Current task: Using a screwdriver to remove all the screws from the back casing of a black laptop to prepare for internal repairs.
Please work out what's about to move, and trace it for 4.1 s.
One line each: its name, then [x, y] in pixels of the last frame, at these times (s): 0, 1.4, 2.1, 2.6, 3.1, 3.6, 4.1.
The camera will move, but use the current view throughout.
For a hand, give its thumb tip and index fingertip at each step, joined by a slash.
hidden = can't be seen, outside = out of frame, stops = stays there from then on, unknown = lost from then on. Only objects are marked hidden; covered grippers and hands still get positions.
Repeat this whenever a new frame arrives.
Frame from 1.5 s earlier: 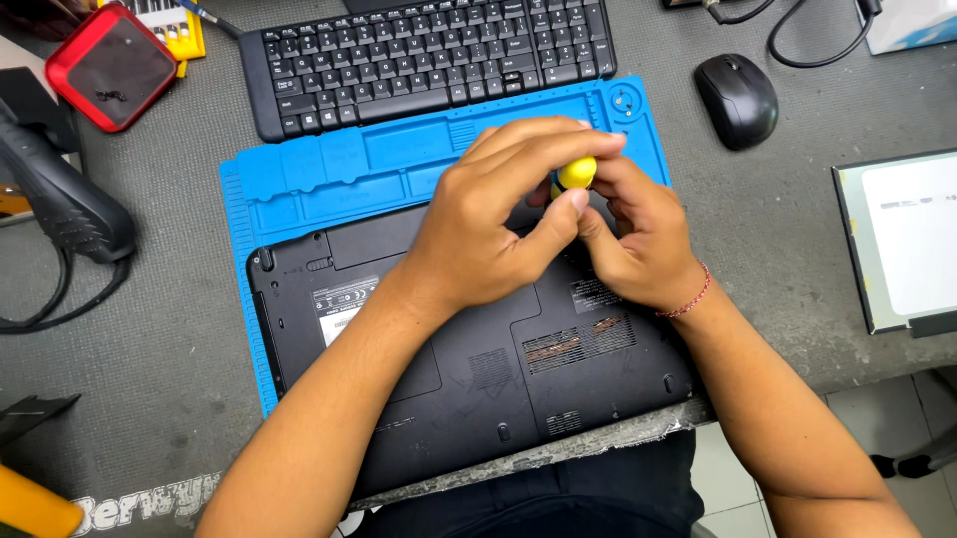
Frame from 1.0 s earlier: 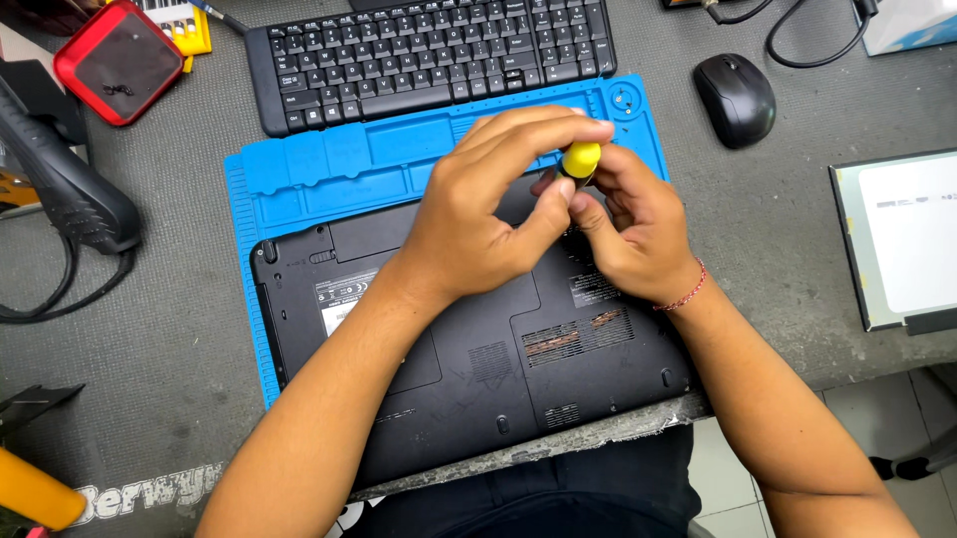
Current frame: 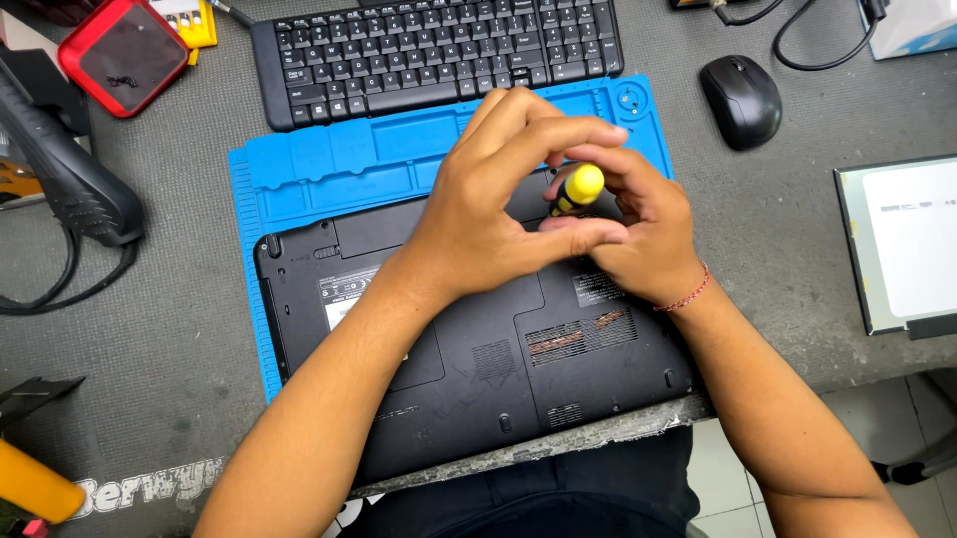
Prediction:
yellow and black screwdriver: [579, 188] [693, 128] [667, 173] [672, 172] [668, 149] [657, 176] [665, 178]
left hand: [629, 242]/[620, 137] [551, 174]/[559, 167] [568, 181]/[589, 171] [570, 180]/[587, 163] [581, 201]/[589, 161] [557, 173]/[569, 168] [570, 180]/[571, 171]
right hand: [545, 223]/[572, 157] [668, 150]/[691, 103] [637, 191]/[675, 169] [638, 188]/[679, 164] [656, 162]/[670, 133] [667, 147]/[665, 173] [682, 147]/[668, 167]

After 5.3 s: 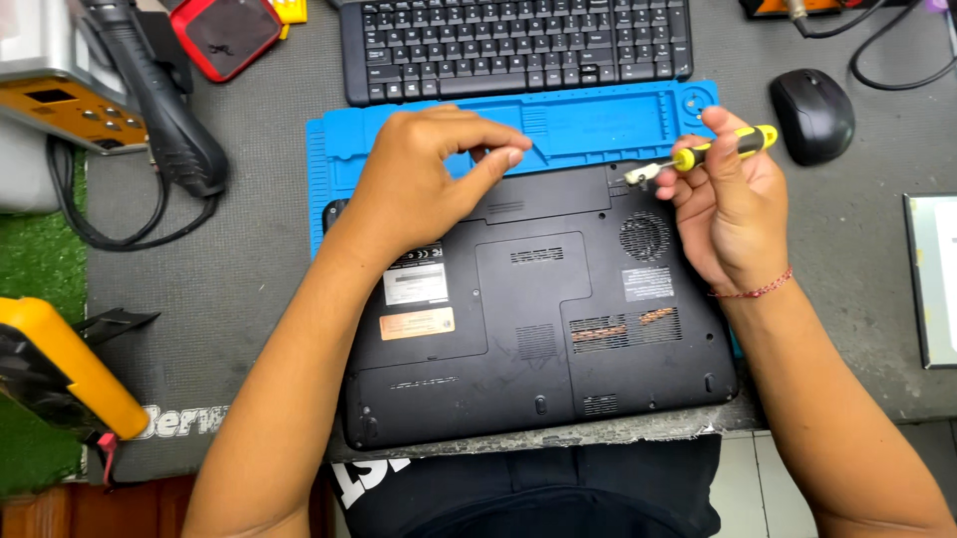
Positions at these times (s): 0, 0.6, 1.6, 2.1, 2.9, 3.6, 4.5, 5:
yellow and black screwdriver: [709, 151] [726, 130] [814, 106] [802, 112] [795, 117] [836, 104] [819, 122] [773, 162]
left hand: [517, 151]/[529, 148] [399, 187]/[406, 182] [437, 227]/[417, 196] [436, 229]/[416, 193] [437, 229]/[417, 191] [436, 229]/[416, 191] [438, 228]/[418, 193] [510, 212]/[503, 177]
right hand: [728, 133]/[709, 115] [754, 118]/[733, 98] [824, 93]/[850, 52] [788, 115]/[844, 55] [788, 113]/[824, 63] [811, 111]/[885, 48] [766, 147]/[883, 72] [699, 173]/[823, 142]

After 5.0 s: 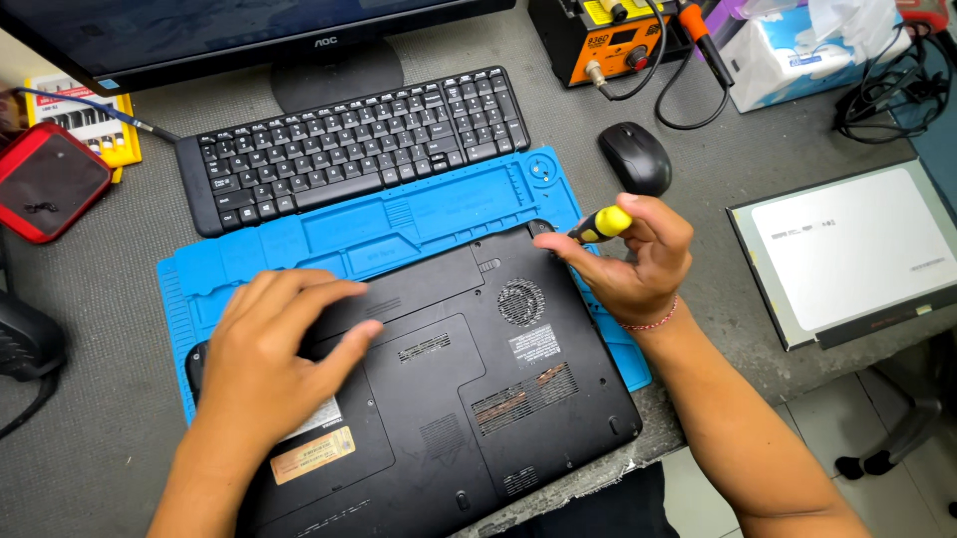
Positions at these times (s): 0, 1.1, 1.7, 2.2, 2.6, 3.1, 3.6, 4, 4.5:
yellow and black screwdriver: [598, 226] [599, 218] [597, 218] [583, 205] [600, 199] [595, 189] [561, 221] [590, 198] [583, 196]
left hand: [374, 325]/[358, 292] [643, 229]/[594, 204] [673, 242]/[580, 203] [640, 222]/[599, 198] [586, 196]/[650, 177] [607, 204]/[658, 144] [656, 246]/[557, 203] [598, 208]/[643, 174] [617, 190]/[598, 181]
right hand: [546, 242]/[627, 206] [568, 252]/[596, 216] [574, 240]/[591, 221] [571, 244]/[571, 199] [585, 223]/[599, 193] [584, 216]/[566, 212] [565, 251]/[568, 219] [584, 218]/[562, 216] [588, 224]/[576, 205]

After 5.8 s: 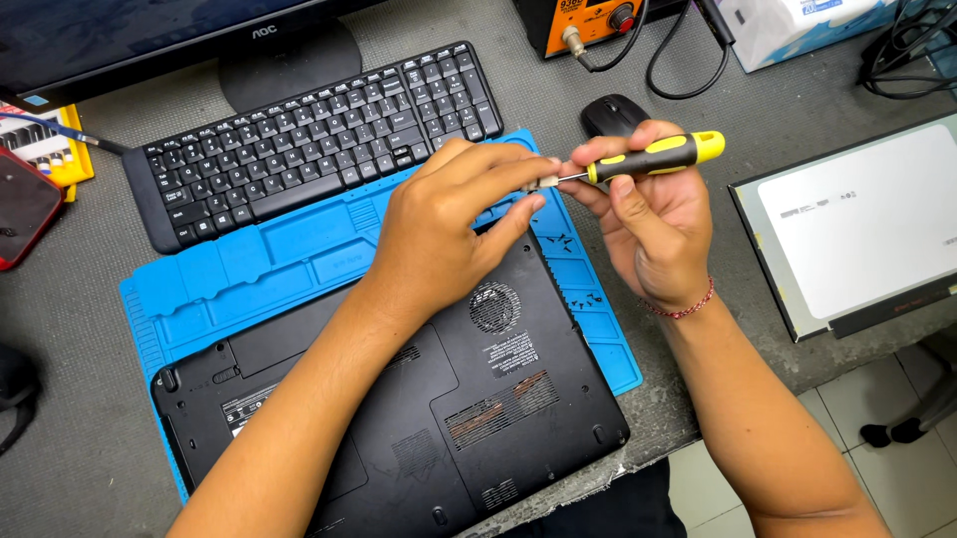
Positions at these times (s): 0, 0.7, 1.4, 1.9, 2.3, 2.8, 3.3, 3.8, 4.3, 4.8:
yellow and black screwdriver: [646, 158] [564, 132] [562, 181] [556, 181] [529, 166] [536, 166] [551, 176] [564, 184] [541, 159] [516, 174]
left hand: [540, 195]/[558, 168] [488, 219]/[503, 214] [510, 156]/[546, 109] [587, 201]/[530, 179] [573, 163]/[594, 116] [576, 158]/[590, 105] [581, 175]/[584, 114] [599, 208]/[621, 120] [563, 176]/[585, 93] [591, 152]/[482, 163]
right hand: [616, 180]/[632, 146] [537, 171]/[553, 129] [517, 218]/[572, 174] [570, 208]/[567, 211] [540, 193]/[529, 166] [541, 193]/[539, 170] [565, 204]/[552, 196] [537, 202]/[562, 208] [557, 192]/[542, 185] [502, 240]/[520, 185]

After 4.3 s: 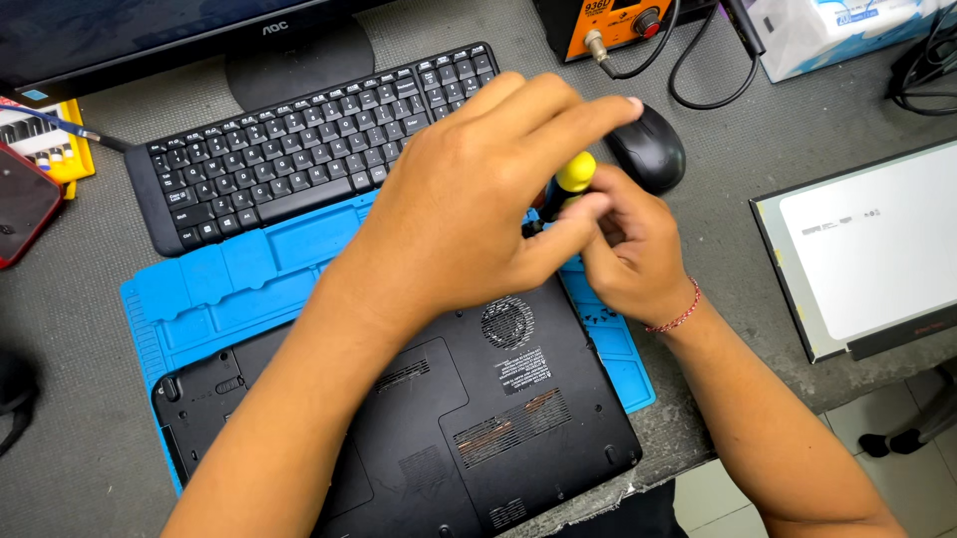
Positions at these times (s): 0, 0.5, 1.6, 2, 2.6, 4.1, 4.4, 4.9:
yellow and black screwdriver: [570, 176] [542, 191] [682, 152] [678, 150] [667, 145] [648, 168] [650, 173] [589, 241]
left hand: [596, 199]/[627, 114] [626, 173]/[511, 183] [530, 195]/[529, 192] [504, 211]/[506, 183] [345, 277]/[355, 244] [361, 277]/[366, 242] [357, 276]/[367, 243] [464, 321]/[450, 289]
right hand: [581, 208]/[566, 200] [522, 257]/[544, 200] [645, 179]/[660, 144] [658, 155]/[658, 141] [644, 150]/[634, 141] [632, 193]/[623, 160] [629, 195]/[625, 167] [553, 267]/[566, 240]

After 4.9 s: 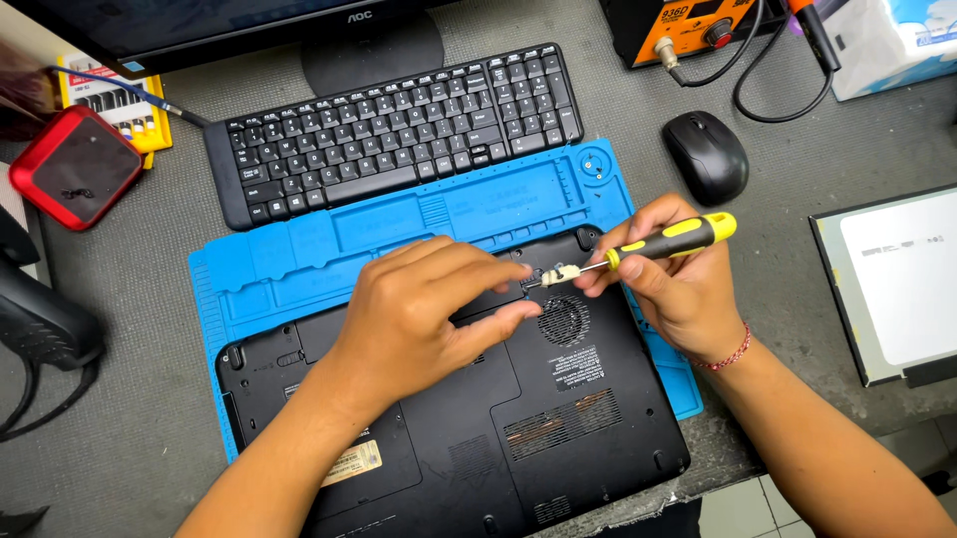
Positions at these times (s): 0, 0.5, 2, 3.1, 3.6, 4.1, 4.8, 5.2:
yellow and black screwdriver: [661, 242] [628, 268] [593, 183] hidden [532, 213] [526, 238] [540, 214] [548, 199]
left hand: [539, 310]/[528, 278] [518, 283]/[513, 273] [484, 312]/[474, 258] [513, 230]/[594, 222] [594, 247]/[505, 217] [543, 205]/[562, 200] [596, 243]/[508, 242] [531, 215]/[566, 211]
right hand: [623, 265]/[635, 240] [581, 283]/[610, 264] [553, 209]/[549, 202] [524, 240]/[562, 242] [505, 260]/[537, 215] [543, 230]/[533, 222] [518, 257]/[530, 223] [550, 226]/[556, 180]

